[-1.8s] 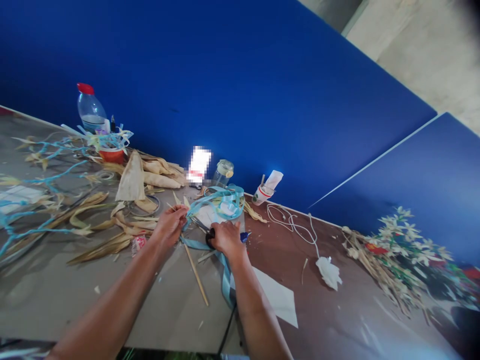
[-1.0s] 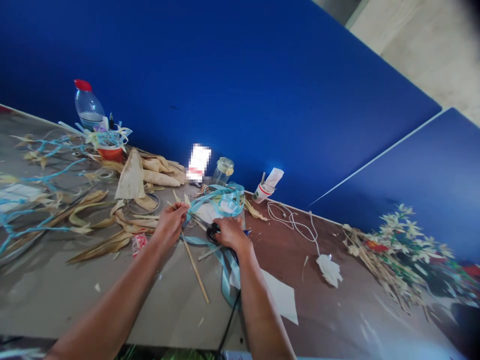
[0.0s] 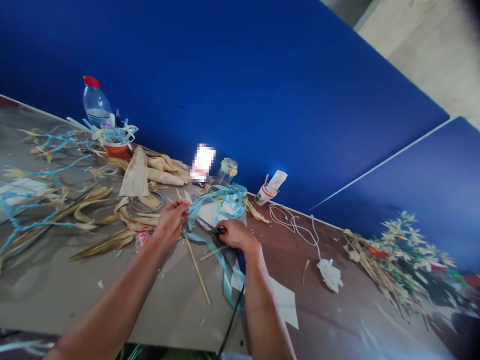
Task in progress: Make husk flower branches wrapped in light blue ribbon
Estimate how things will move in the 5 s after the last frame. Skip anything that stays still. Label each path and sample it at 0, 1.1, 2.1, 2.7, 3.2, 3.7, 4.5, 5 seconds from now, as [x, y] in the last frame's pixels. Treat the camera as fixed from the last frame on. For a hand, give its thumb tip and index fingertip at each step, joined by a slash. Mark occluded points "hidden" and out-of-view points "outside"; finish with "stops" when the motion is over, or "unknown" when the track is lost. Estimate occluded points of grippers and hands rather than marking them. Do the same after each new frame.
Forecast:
black-handled scissors: [213, 230] [209, 212] [204, 223] [204, 223] [206, 227] [205, 227] [211, 223] [198, 223]
right hand: [222, 236]/[216, 229] [204, 217]/[206, 211] [201, 185]/[201, 180] [211, 202]/[209, 198] [216, 230]/[214, 222] [208, 234]/[213, 225] [212, 223]/[209, 220] [197, 230]/[198, 223]

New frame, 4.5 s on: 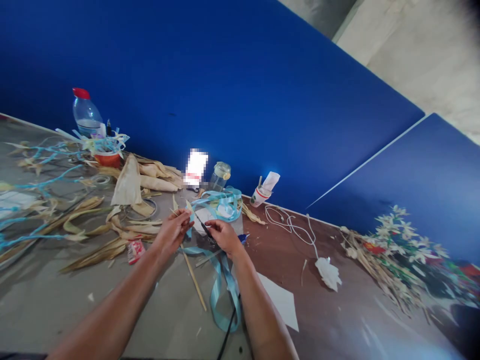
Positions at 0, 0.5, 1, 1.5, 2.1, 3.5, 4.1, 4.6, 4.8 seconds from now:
black-handled scissors: [205, 228] [191, 228] [206, 222] [195, 230] stops
left hand: [193, 211]/[188, 217] [193, 209]/[186, 213] [188, 206]/[181, 213] [190, 209]/[185, 212] [189, 208]/[183, 211] stops
right hand: [207, 228]/[203, 225] [191, 236]/[192, 228] [202, 230]/[202, 221] [191, 237]/[191, 234] [190, 239]/[190, 233] [189, 240]/[189, 233] [189, 240]/[190, 233] stops

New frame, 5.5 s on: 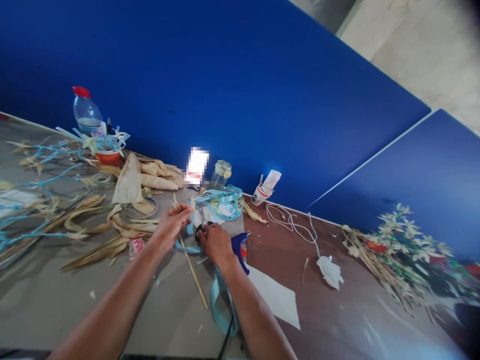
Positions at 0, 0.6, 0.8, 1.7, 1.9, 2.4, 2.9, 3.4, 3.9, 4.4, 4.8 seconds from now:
small corn husk piece: [193, 204] [200, 212] [202, 212] [203, 216] [203, 216] [203, 215] [210, 214] [208, 213] stops
left hand: [196, 209]/[191, 212] [202, 213]/[197, 216] [204, 214]/[199, 218] [205, 219]/[200, 222] [204, 218]/[199, 223] [208, 221]/[201, 225] [205, 221]/[208, 218] [207, 219]/[205, 216] [208, 221]/[206, 222] stops
right hand: [200, 232]/[202, 230] [208, 216]/[203, 218] [205, 216]/[203, 222] [216, 214]/[215, 221] [218, 217]/[213, 217] [203, 215]/[203, 220] [216, 206]/[216, 211] [214, 207]/[213, 210] [211, 208]/[211, 211] stops

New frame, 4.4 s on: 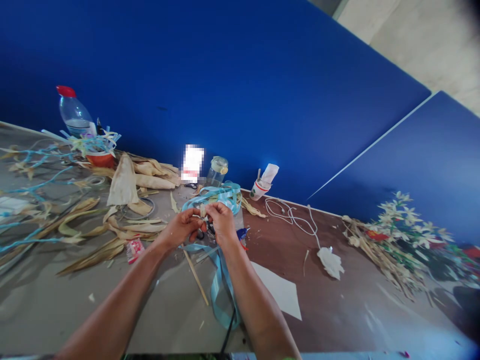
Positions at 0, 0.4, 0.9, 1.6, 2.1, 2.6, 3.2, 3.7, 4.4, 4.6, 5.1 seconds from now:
blue hot glue gun: [241, 235] [241, 235] [241, 235] [241, 235] [241, 235] [241, 235] [241, 235] [241, 235] [233, 243] [233, 243] [248, 225]
left hand: [206, 220]/[205, 218] [205, 220]/[203, 220] [201, 215]/[197, 215] [198, 215]/[195, 215] [200, 218]/[197, 217] [200, 218]/[199, 216] [203, 218]/[201, 217] [200, 218]/[197, 217] stops
right hand: [207, 205]/[208, 210] [205, 206]/[206, 211] [215, 201]/[210, 205] [211, 222]/[208, 223] [206, 211]/[203, 210] [203, 209]/[201, 213] [203, 209]/[202, 212] [219, 230]/[217, 229] [236, 254]/[242, 231] [241, 254]/[243, 233] [242, 232]/[241, 226]

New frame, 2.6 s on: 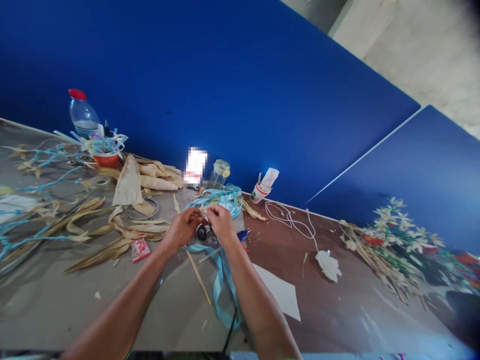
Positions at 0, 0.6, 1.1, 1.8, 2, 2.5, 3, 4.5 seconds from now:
blue hot glue gun: [242, 237] [242, 237] [242, 237] [236, 244] [237, 243] [253, 225] [220, 232] [215, 235]
right hand: [207, 210]/[205, 214] [207, 210]/[206, 213] [222, 231]/[220, 230] [238, 255]/[243, 233] [242, 255]/[244, 234] [245, 233]/[244, 227] [215, 241]/[215, 226] [211, 244]/[224, 218]

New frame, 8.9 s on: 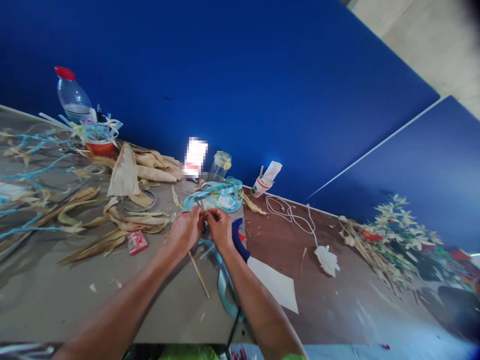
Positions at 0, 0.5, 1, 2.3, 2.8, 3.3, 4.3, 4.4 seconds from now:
right hand: [208, 213]/[205, 215] [211, 212]/[209, 214] [211, 212]/[209, 213] [218, 205]/[215, 209] [231, 199]/[227, 209] [214, 207]/[211, 210] [232, 200]/[227, 209] [233, 199]/[228, 208]

